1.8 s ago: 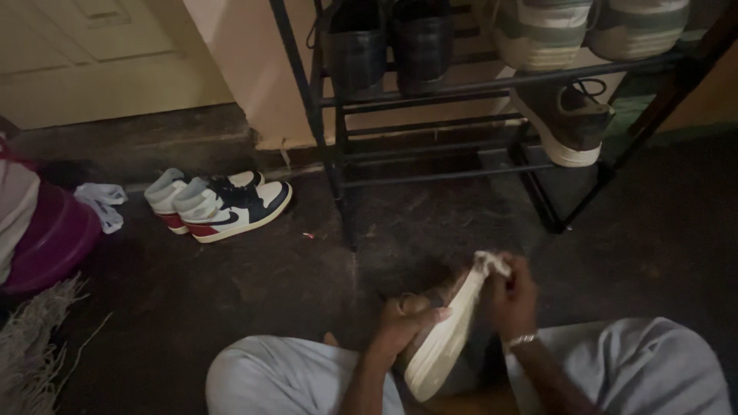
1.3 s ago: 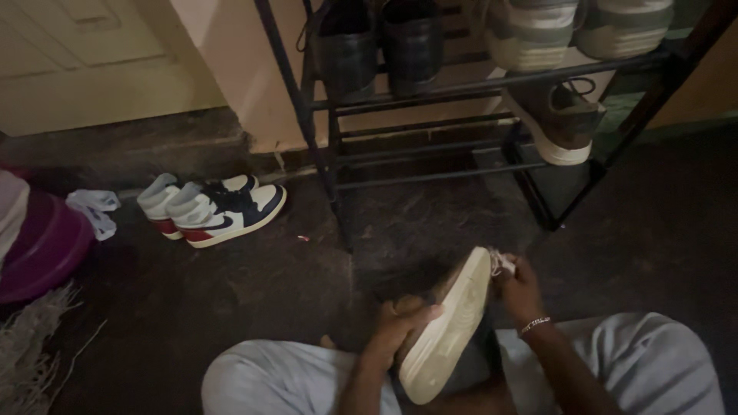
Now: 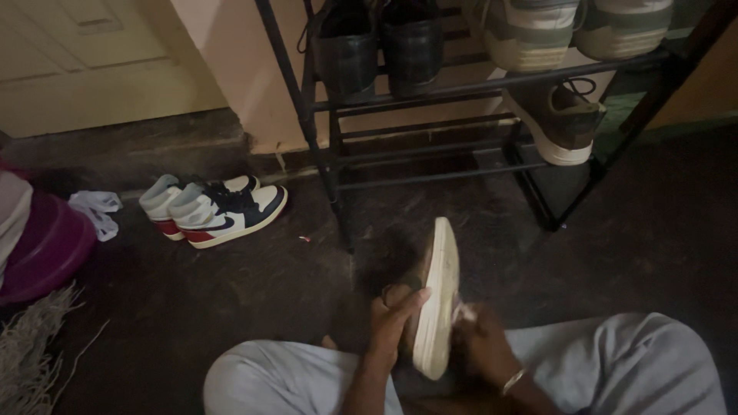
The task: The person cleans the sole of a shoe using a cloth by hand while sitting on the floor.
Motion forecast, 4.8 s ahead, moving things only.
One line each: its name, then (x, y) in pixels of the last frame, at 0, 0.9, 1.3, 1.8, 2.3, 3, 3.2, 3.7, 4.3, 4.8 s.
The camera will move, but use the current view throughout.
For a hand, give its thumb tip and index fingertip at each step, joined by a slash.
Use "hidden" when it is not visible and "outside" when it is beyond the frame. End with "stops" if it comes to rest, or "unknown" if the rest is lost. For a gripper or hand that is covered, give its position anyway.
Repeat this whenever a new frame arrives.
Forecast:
brown sneaker with white sole: (430, 300) (433, 306) (442, 311) (435, 305) (437, 306) (442, 308) (444, 309) (441, 309) (444, 310) (454, 315)
white and red cloth: (465, 312) (455, 316) (473, 309) (477, 304) (570, 277) (507, 307) (490, 315) (449, 335) (477, 281) (484, 281)
left hand: (424, 293)/(415, 302) (416, 289)/(413, 302) (404, 304)/(402, 302) (410, 296)/(412, 309) (411, 299)/(409, 314) (441, 315)/(423, 303) (435, 317)/(427, 299) (430, 310)/(430, 297) (444, 326)/(444, 310) (453, 307)/(457, 289)
right hand: (463, 320)/(460, 312) (458, 326)/(457, 314) (473, 315)/(470, 305) (462, 313)/(471, 300) (551, 288)/(567, 282) (447, 335)/(452, 333) (451, 337)/(461, 332) (459, 327)/(450, 330) (488, 294)/(490, 286) (493, 295)/(495, 285)

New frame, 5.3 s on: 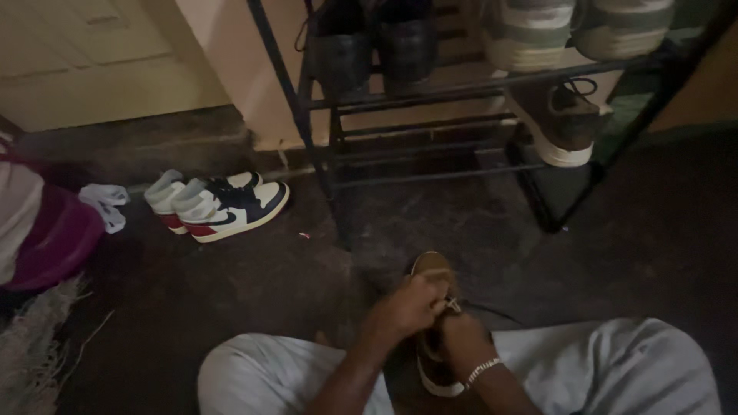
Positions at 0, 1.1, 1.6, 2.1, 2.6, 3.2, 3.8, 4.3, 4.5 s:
brown sneaker with white sole: (438, 320) (428, 314) (430, 315) (430, 310) (439, 315) (444, 291) (453, 295) (471, 323) (432, 337)
white and red cloth: (453, 305) hidden hidden (450, 324) hidden hidden hidden hidden hidden
left hand: (445, 304)/(441, 300) (431, 309)/(437, 295) (431, 314)/(439, 297) (420, 314)/(437, 286) (431, 332)/(427, 334) (424, 307)/(411, 273) (412, 309)/(396, 271) (403, 286)/(440, 312) (406, 287)/(427, 298)
right hand: (441, 336)/(439, 332) (439, 335)/(434, 323) (439, 351)/(436, 346) (466, 310)/(454, 314) (450, 332)/(466, 344) (458, 314)/(463, 297) (455, 313)/(465, 285) (450, 316)/(471, 285) (454, 313)/(459, 292)

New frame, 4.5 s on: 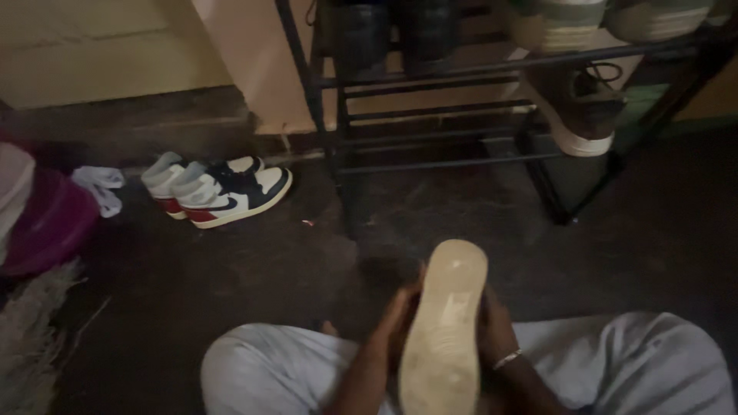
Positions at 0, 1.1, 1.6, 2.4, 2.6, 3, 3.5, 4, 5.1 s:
brown sneaker with white sole: (445, 330) (439, 333) (410, 287) (462, 267) (476, 270) (447, 307) (445, 313) (445, 312) (437, 289)
white and red cloth: hidden (479, 335) (450, 331) (514, 319) (517, 312) (485, 322) (520, 279) (515, 298) (515, 298)
left hand: (421, 279)/(441, 290) (410, 291)/(445, 287) (405, 283)/(421, 282) (412, 265)/(427, 283) (422, 269)/(430, 287) (425, 262)/(426, 294) (445, 300)/(433, 286) (415, 268)/(414, 271) (397, 284)/(414, 267)
right hand: (468, 306)/(472, 284) (476, 285)/(450, 278) (480, 316)/(483, 319) (510, 293)/(491, 294) (520, 288)/(506, 278) (484, 280)/(482, 313) (503, 286)/(508, 268) (449, 338)/(464, 330) (476, 300)/(476, 289)

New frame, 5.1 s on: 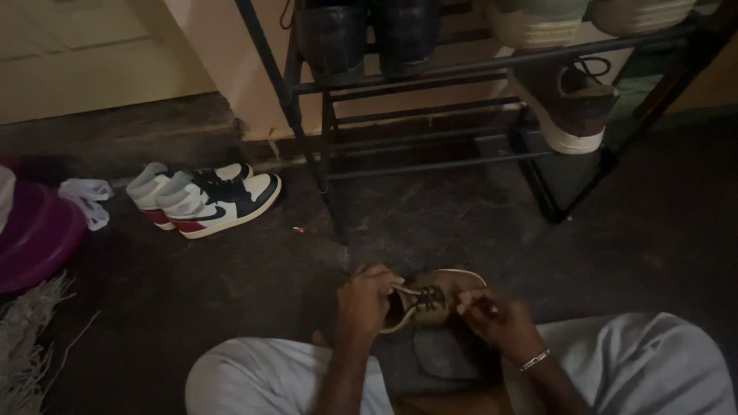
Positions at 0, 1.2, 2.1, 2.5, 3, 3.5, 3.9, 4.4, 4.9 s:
brown sneaker with white sole: (422, 301) (420, 323) (414, 324) stops
left hand: (382, 297)/(398, 279) (418, 286)/(421, 279) (406, 289)/(413, 284) (411, 286)/(411, 283) (413, 297)/(414, 291) (407, 301)/(415, 295) (404, 298)/(410, 283) (405, 290)/(406, 284) (408, 297)/(409, 288)
right hand: (464, 310)/(464, 299) (442, 296)/(446, 292) (433, 303)/(431, 293) (435, 296)/(434, 287) (439, 292)/(439, 289) (435, 293)/(436, 285) (425, 310)/(427, 297) stops

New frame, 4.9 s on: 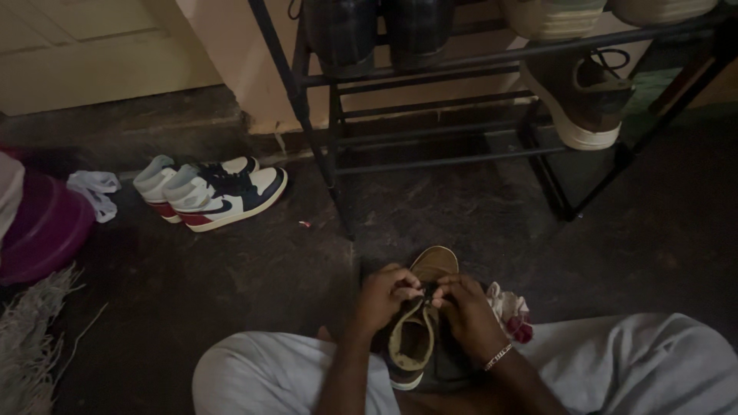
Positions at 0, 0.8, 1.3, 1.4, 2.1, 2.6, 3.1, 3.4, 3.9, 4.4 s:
left hand: (418, 293)/(418, 284) (409, 278)/(414, 276) (426, 284)/(422, 282) (425, 282)/(420, 280) (433, 286)/(430, 286) (432, 285)/(425, 281) (426, 304)/(425, 297) (426, 297)/(425, 295) (429, 284)/(428, 283) (429, 303)/(422, 295)
right hand: (437, 303)/(439, 292) (438, 301)/(437, 294) (436, 296)/(438, 289) (436, 305)/(436, 294) (448, 291)/(447, 285) (439, 303)/(438, 293) (452, 297)/(450, 293) (450, 297)/(449, 292) (433, 311)/(434, 287) (435, 302)/(435, 292)

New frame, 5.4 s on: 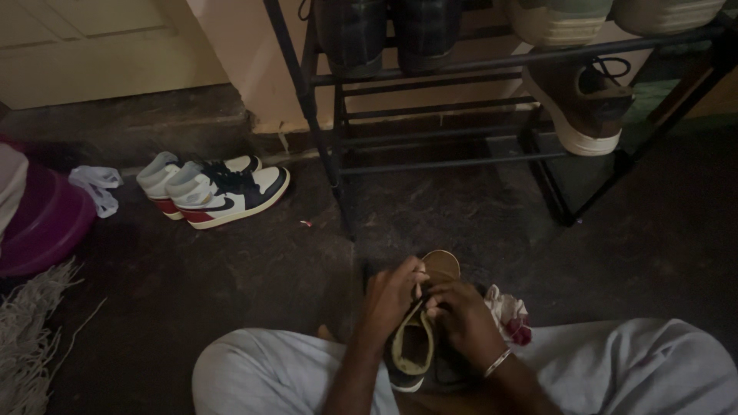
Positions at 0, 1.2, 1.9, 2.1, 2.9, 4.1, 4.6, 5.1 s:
brown sneaker with white sole: (421, 320) (426, 320) (428, 319) (429, 319) stops
left hand: (415, 273)/(420, 267) (415, 315)/(416, 302) (419, 309)/(410, 310) (413, 293)/(409, 296) (365, 256)/(366, 259) (429, 284)/(416, 317) (426, 284)/(425, 295) (417, 243)/(430, 252)
right hand: (431, 310)/(430, 300) (439, 301)/(440, 282) (462, 291)/(459, 291) (443, 309)/(444, 292) (422, 326)/(436, 300) (460, 333)/(462, 332) (469, 332)/(473, 331) (504, 290)/(500, 258)

